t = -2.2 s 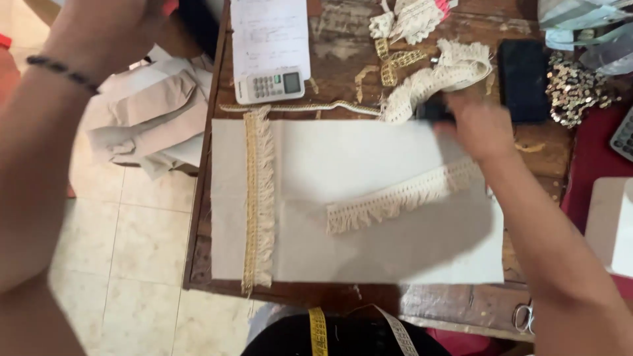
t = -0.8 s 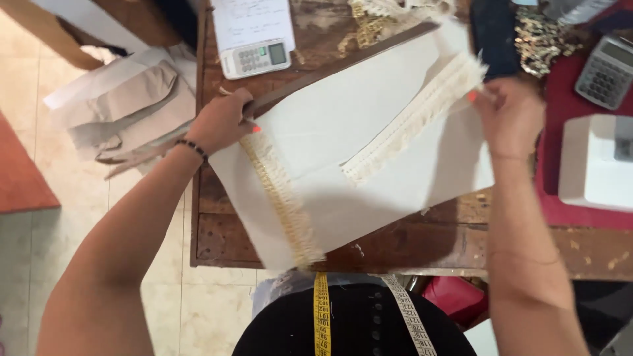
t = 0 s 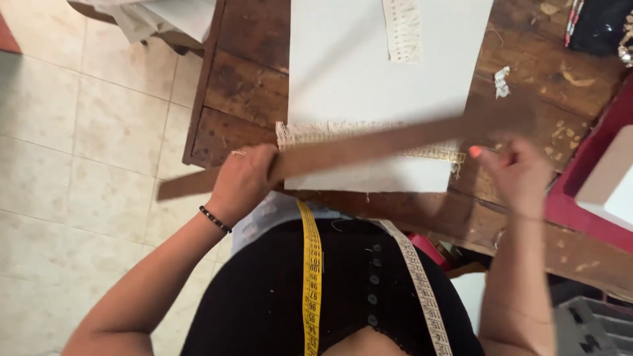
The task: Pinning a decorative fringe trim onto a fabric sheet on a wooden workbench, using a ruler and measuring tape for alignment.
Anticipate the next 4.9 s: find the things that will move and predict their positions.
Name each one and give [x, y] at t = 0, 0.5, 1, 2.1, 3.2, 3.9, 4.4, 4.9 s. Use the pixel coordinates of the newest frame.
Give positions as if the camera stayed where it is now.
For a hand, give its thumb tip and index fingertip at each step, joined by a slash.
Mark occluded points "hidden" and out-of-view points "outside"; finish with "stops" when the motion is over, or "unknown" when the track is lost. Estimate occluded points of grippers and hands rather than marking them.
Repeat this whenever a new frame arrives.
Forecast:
white fabric sheet: [384, 64] [375, 77] [367, 81] [368, 96] stops
long brown ruler: [346, 151] [289, 204] [273, 194] [348, 30] stops
gold-banded fringe trim: [368, 138] [368, 138] [368, 138] [381, 150] [365, 146] [364, 145] [365, 146] [365, 165]
left hand: [281, 165]/[269, 161] [281, 188]/[288, 185] [263, 179]/[265, 182] [447, 169]/[489, 149] [292, 128]/[288, 121] [283, 132]/[279, 123] [279, 136]/[276, 126] [274, 163]/[275, 157]
right hand: [488, 145]/[487, 132] [434, 170]/[447, 156] [422, 179]/[427, 174] [480, 150]/[475, 157] [438, 150]/[448, 144] [452, 149]/[457, 153] [454, 146]/[460, 150] [461, 184]/[467, 181]

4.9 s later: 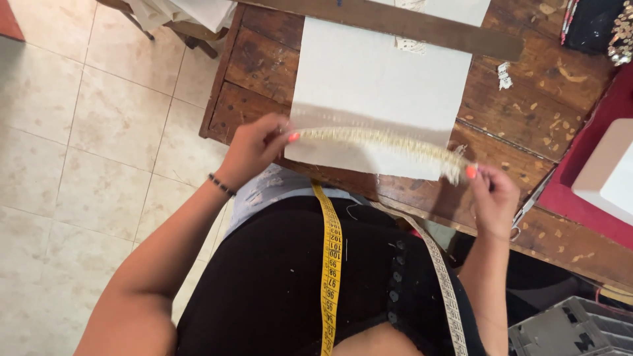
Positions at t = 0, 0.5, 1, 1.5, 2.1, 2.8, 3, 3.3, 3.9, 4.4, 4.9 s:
white fabric sheet: [384, 69] [384, 69] [384, 69] [384, 69] [384, 69] [384, 69] [384, 69] [384, 69] [384, 69] [401, 62] [411, 51]
long brown ruler: [366, 14] [366, 14] [376, 26] [386, 46] [348, 113] [398, 95] [360, 35] [400, 62] [359, 99] [369, 83] [369, 83]
gold-banded fringe trim: [378, 140] [364, 172] stops
left hand: [290, 135]/[292, 129] [288, 145]/[279, 148] unknown
right hand: [465, 167]/[472, 163] [450, 182]/[455, 180] [505, 66]/[515, 34] [531, 80]/[540, 77] [478, 166]/[504, 145] [586, 127]/[584, 121] [604, 134]/[548, 102] [473, 128]/[488, 118] [483, 100]/[490, 91] [477, 46]/[488, 56] [491, 41]/[504, 51]

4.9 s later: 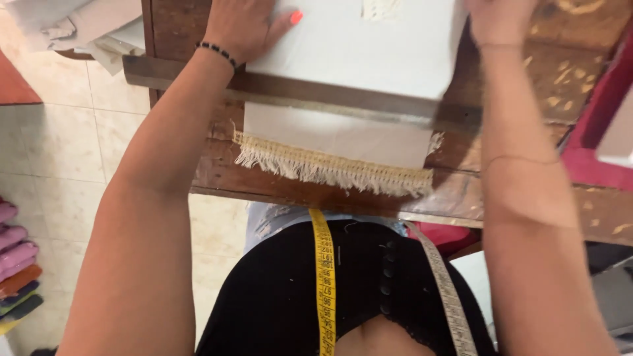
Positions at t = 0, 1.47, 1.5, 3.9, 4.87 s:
white fabric sheet: [356, 44] [355, 3] stops
right hand: [452, 3]/[468, 13] [370, 152]/[380, 134] [368, 152]/[379, 137] [552, 355]/[556, 309] outside

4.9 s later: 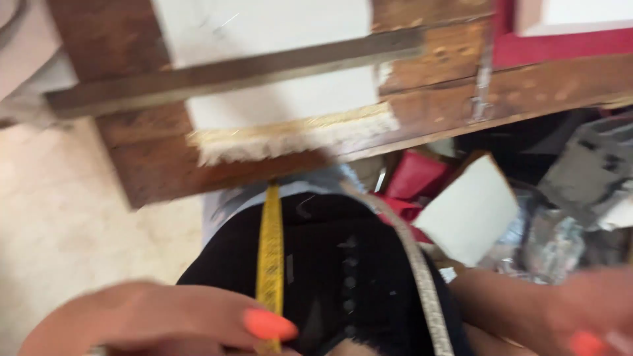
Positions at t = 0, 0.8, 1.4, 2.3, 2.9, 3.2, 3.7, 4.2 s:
left hand: outside/[255, 270] [247, 148]/[238, 117] [234, 165]/[224, 146] [236, 146]/[228, 119] outside [131, 42]/[171, 1] [243, 77]/[245, 27] [308, 101]/outside
right hand: [593, 273]/[579, 293] outside outside outside outside [419, 2]/outside [296, 65]/[280, 20] [479, 68]/outside

